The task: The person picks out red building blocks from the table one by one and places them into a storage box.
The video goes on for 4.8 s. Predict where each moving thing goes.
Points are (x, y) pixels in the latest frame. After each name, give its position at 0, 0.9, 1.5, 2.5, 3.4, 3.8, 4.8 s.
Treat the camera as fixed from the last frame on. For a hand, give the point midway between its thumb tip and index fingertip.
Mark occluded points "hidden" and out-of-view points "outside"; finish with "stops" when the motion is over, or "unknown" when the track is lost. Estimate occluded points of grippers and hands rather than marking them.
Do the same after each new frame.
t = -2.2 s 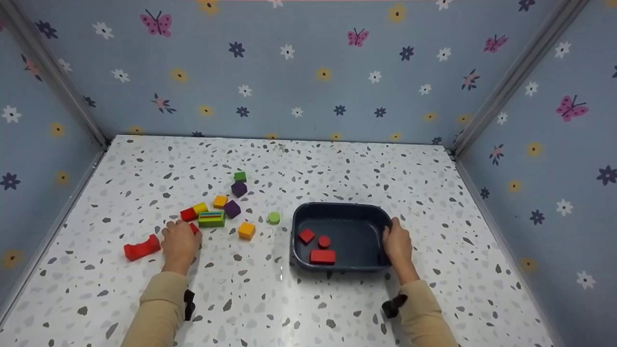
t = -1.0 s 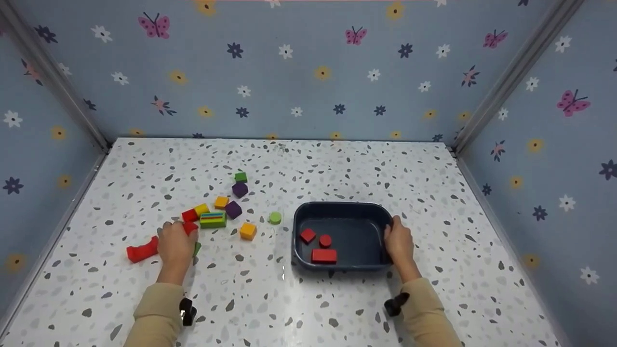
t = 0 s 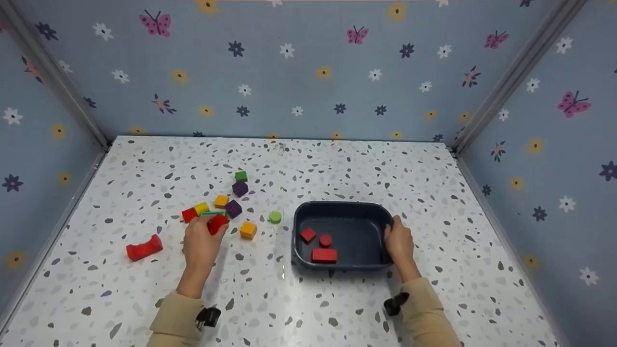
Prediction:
red rectangular block: (217, 225) (268, 225) (305, 230) (351, 238) (360, 249) (360, 252) (359, 254)
left hand: (214, 217) (268, 217) (305, 223) (346, 233) (350, 244) stops

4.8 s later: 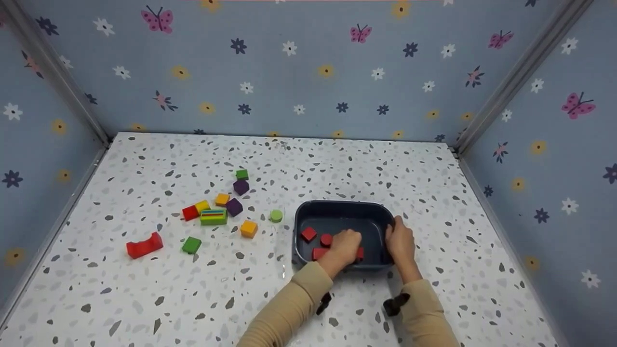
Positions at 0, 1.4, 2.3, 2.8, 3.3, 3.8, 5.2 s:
left hand: (347, 241) (342, 222) (291, 221) (266, 223) (239, 223) (210, 217) (187, 206)

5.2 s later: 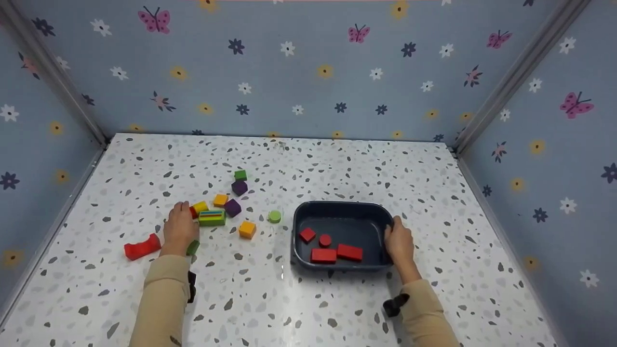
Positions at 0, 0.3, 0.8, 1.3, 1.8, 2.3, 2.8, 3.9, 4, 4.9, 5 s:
red cube block: (192, 212) (193, 213) (193, 214) (190, 216) (189, 212) (192, 211) (209, 208) (271, 208) (276, 208) (316, 218) (320, 220)
left hand: (185, 207) (186, 207) (187, 214) (183, 214) (181, 209) (187, 207) (205, 202) (268, 201) (273, 201) (312, 212) (317, 214)

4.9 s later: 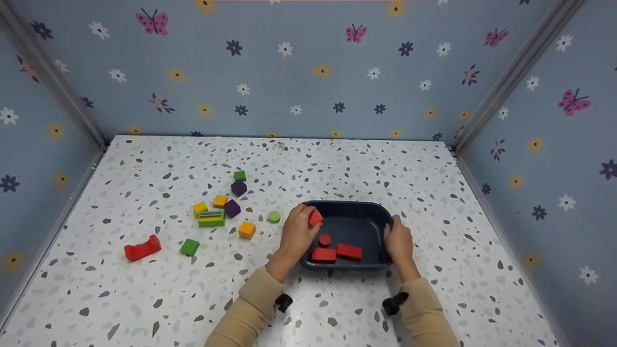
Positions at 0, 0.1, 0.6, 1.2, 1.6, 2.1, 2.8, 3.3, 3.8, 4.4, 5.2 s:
red cube block: (315, 218) (319, 219) (334, 226) (338, 229) (339, 232) hidden hidden hidden (331, 229) stops
left hand: (311, 212) (316, 213) (329, 220) (328, 225) (328, 224) (327, 225) (324, 219) (326, 217) (319, 213) (298, 222) (254, 232)

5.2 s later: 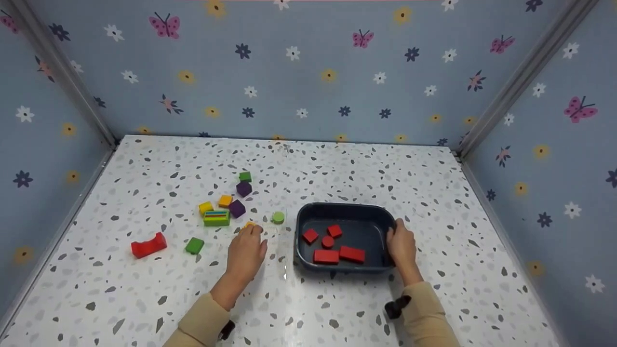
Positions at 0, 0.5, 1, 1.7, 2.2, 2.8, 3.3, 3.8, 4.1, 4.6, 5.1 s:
red arch block: (149, 247) (149, 247) (149, 247) (149, 247) (155, 242) (161, 237) (160, 238) (172, 231) (183, 228) (205, 224) (234, 220)
left hand: (258, 232) (229, 231) (196, 226) (159, 226) (150, 229) (145, 234) (148, 236) (162, 229) (175, 224) (200, 218) (231, 213)

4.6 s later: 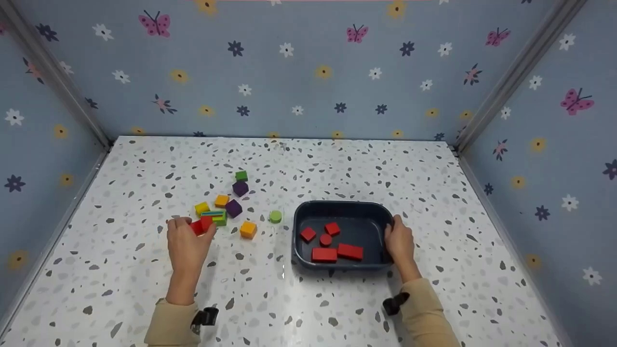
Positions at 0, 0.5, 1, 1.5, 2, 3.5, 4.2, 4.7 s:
red arch block: (199, 227) (228, 221) (260, 219) (288, 220) (315, 221) (365, 233) (370, 236) (370, 239)
left hand: (196, 219) (227, 214) (260, 211) (290, 212) (316, 215) (357, 225) (359, 228) (359, 230)

